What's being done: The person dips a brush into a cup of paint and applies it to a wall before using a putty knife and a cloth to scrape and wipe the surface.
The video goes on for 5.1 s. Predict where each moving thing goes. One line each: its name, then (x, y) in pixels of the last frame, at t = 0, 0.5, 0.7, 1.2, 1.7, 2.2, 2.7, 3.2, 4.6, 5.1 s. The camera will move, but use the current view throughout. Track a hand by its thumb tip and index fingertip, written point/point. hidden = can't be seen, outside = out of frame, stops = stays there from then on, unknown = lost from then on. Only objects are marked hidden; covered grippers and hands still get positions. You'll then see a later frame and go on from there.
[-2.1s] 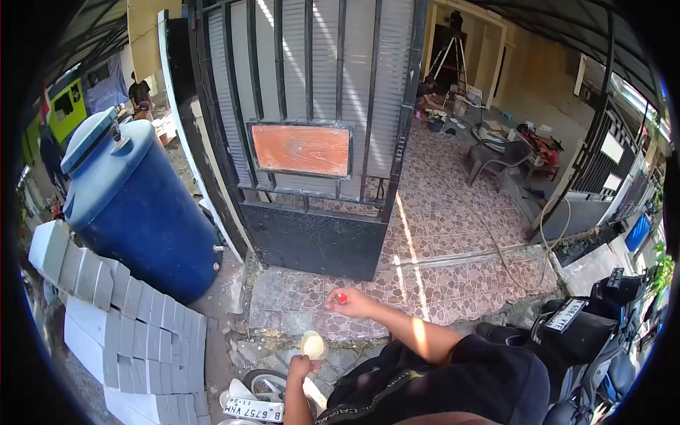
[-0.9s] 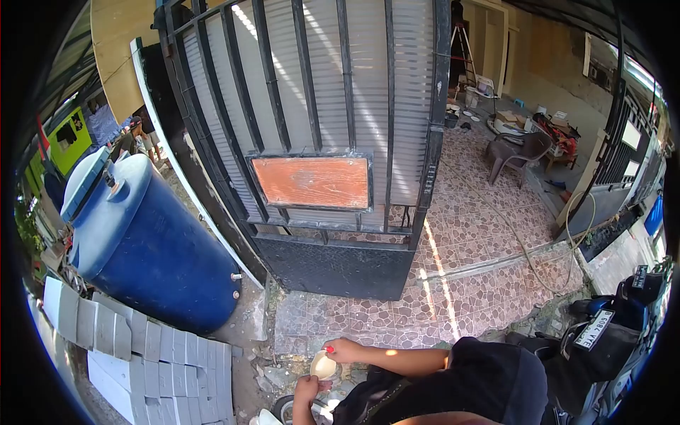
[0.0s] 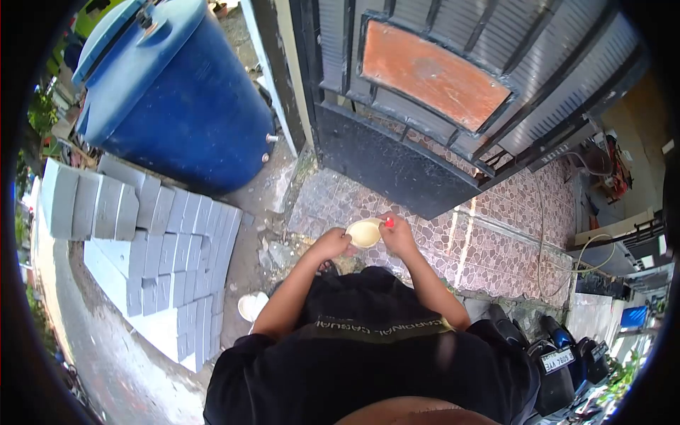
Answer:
small cup of cream paint: (363, 234) (351, 212) (337, 207) (297, 209) (279, 188) (268, 143) (272, 140) (270, 145) (234, 126) (276, 120)
wide paintbrush with red-tipped handle: (390, 229) (375, 230) (362, 221) (317, 205) (295, 176) (285, 126) (287, 126) (282, 125) (373, 169) (385, 180)
left hand: (348, 237)/(352, 241) (322, 209)/(332, 215) (310, 205)/(321, 214) (277, 205)/(288, 212) (263, 180)/(280, 184) (270, 138)/(282, 143) (271, 134)/(281, 143) (269, 147)/(279, 149) (227, 118)/(240, 117) (266, 108)/(281, 111)
right hand: (383, 225)/(381, 218) (370, 207)/(369, 205) (355, 198)/(354, 196) (306, 192)/(304, 190) (287, 169)/(284, 167) (278, 127)/(275, 127) (280, 127)/(278, 128) (275, 127)/(274, 128) (366, 165)/(370, 169) (387, 194)/(388, 201)

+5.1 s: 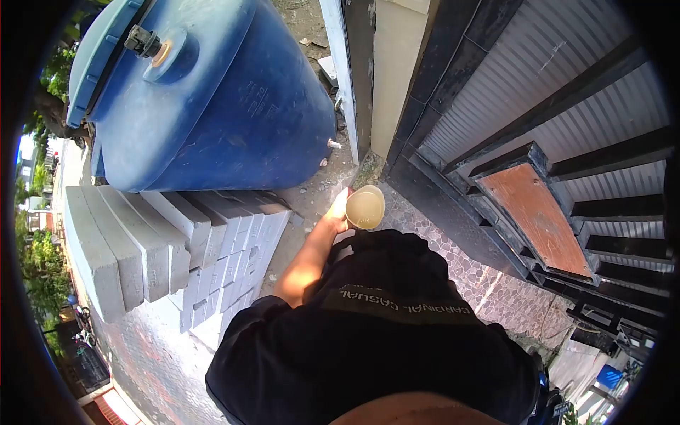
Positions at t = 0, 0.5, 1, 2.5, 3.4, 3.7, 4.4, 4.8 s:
small cup of cream paint: (364, 208) (385, 223) (381, 223) (425, 216) (418, 212) (418, 204) (428, 203) (456, 216)
wide paintbrush with red-tipped handle: (452, 253) (459, 269) hidden (497, 254) (473, 238) (469, 234) (491, 245) (519, 269)
left hand: (353, 187)/(371, 194) (376, 204)/(391, 212) (372, 205)/(389, 211) (419, 188)/(435, 203) (413, 194)/(429, 205) (410, 179)/(428, 193) (433, 184)/(446, 200) (458, 196)/(466, 220)
right hand: (449, 262)/(447, 268) (457, 258)/(456, 262) (443, 269)/(444, 272) (514, 269)/(509, 263) (496, 250)/(494, 247) (494, 247)/(491, 244) (511, 254)/(507, 250) (525, 287)/(525, 278)

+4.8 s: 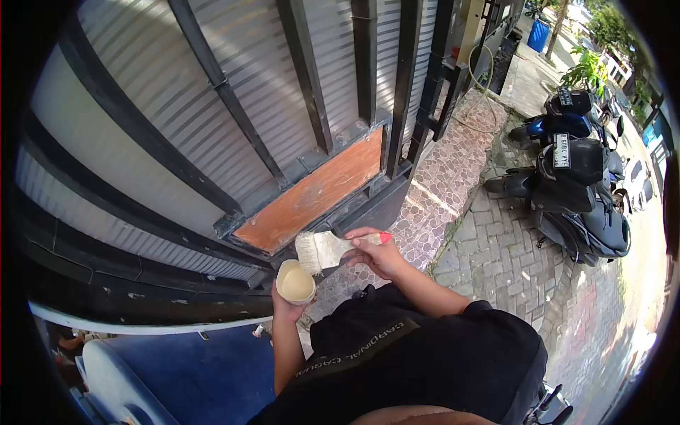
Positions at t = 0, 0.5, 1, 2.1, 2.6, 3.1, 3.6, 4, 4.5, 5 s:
small cup of cream paint: (295, 283) (287, 278) (280, 287) (284, 297) (286, 306) (282, 320) (272, 331) (280, 322) (286, 318) (292, 323)
wide paintbrush with red-tipped handle: (333, 248) (315, 269) (304, 301) (306, 302) (307, 312) (269, 305) (265, 330) (275, 320) (276, 319) (282, 326)
left hand: (277, 278)/(303, 273) (263, 282)/(287, 271) (260, 290)/(280, 277) (261, 295)/(282, 285) (264, 308)/(281, 297) (261, 327)/(270, 312) (251, 336)/(262, 319) (250, 328)/(270, 305) (253, 324)/(275, 301) (258, 327)/(280, 307)
right hand: (355, 240)/(349, 236) (338, 274)/(331, 263) (337, 306)/(320, 306) (344, 308)/(329, 308) (347, 318)/(331, 318) (281, 293)/(279, 289) (264, 317)/(264, 314) (269, 308)/(274, 305) (269, 311)/(276, 307) (274, 319)/(281, 313)

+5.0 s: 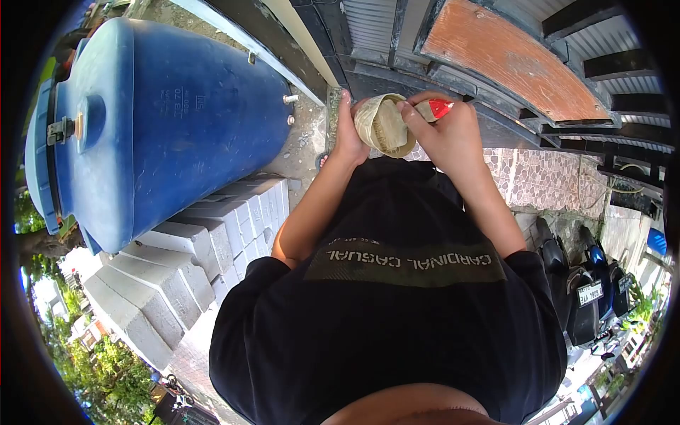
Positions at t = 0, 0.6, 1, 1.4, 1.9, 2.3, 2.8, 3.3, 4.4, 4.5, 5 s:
small cup of cream paint: (380, 125) (378, 126) (379, 115) (384, 111) (369, 107) (352, 101) (352, 100) (358, 99) (344, 102) (341, 101) (330, 93)
wide paintbrush with red-tipped handle: (399, 121) (396, 122) (402, 113) (407, 107) (393, 103) (392, 100) (392, 97) (404, 100) (394, 96) (398, 86) (398, 81)
left hand: (343, 94)/(386, 99) (338, 96)/(381, 99) (344, 91)/(385, 91) (352, 89)/(386, 88) (337, 86)/(374, 83) (320, 86)/(356, 75) (320, 86)/(359, 78) (328, 84)/(364, 76) (313, 86)/(352, 79) (312, 84)/(348, 79) (308, 69)/(338, 75)
right hand: (407, 106)/(413, 109) (404, 109)/(409, 110) (416, 104)/(418, 105) (420, 100)/(419, 102) (413, 93)/(408, 94) (426, 94)/(422, 96) (436, 93)/(430, 93) (446, 94)/(440, 95) (437, 88)/(430, 89) (441, 83)/(434, 84) (436, 91)/(427, 91)

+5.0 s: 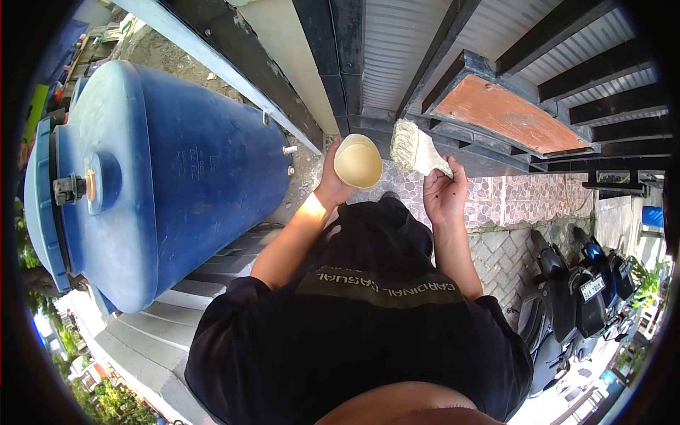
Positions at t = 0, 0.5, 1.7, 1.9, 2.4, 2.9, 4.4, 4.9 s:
small cup of cream paint: (358, 161) (356, 163) (346, 176) (353, 179) (376, 197) (405, 223) (385, 191) (389, 191)
wide paintbrush with red-tipped handle: (422, 152) (420, 176) (421, 191) (430, 194) (446, 232) (443, 248) (392, 193) (396, 197)
left hand: (335, 138)/(364, 144) (345, 136)/(371, 148) (341, 157)/(358, 169) (348, 160)/(363, 166) (373, 181)/(386, 193) (401, 200)/(411, 212) (352, 197)/(348, 201) (360, 199)/(357, 204)
right hand: (454, 159)/(446, 159) (439, 191)/(430, 183) (444, 210)/(427, 204) (451, 217)/(433, 210) (470, 243)/(466, 244) (450, 239)/(446, 248) (391, 192)/(392, 195) (395, 195)/(398, 195)

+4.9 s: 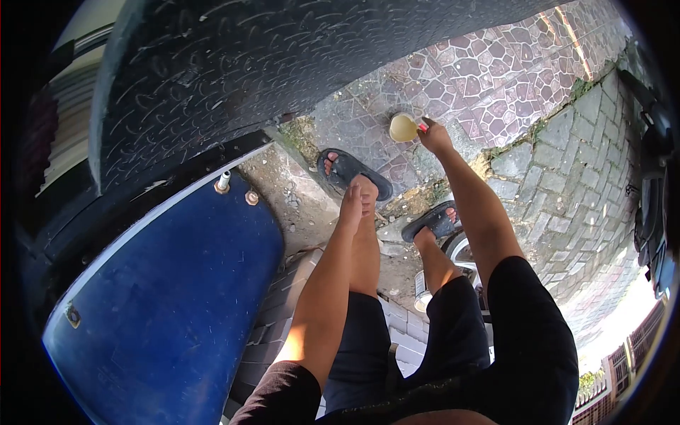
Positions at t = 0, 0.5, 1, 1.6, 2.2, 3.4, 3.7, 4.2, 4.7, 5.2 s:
wide paintbrush with red-tipped handle: (422, 127) (502, 240) (433, 373) hidden hidden hidden hidden hidden hidden hidden
left hand: (357, 184)/(362, 188) (340, 281)/(350, 263) (147, 401)/(140, 385) unknown
right hand: (418, 128)/(423, 121) (520, 231)/(505, 232) (465, 382)/(446, 357) unknown

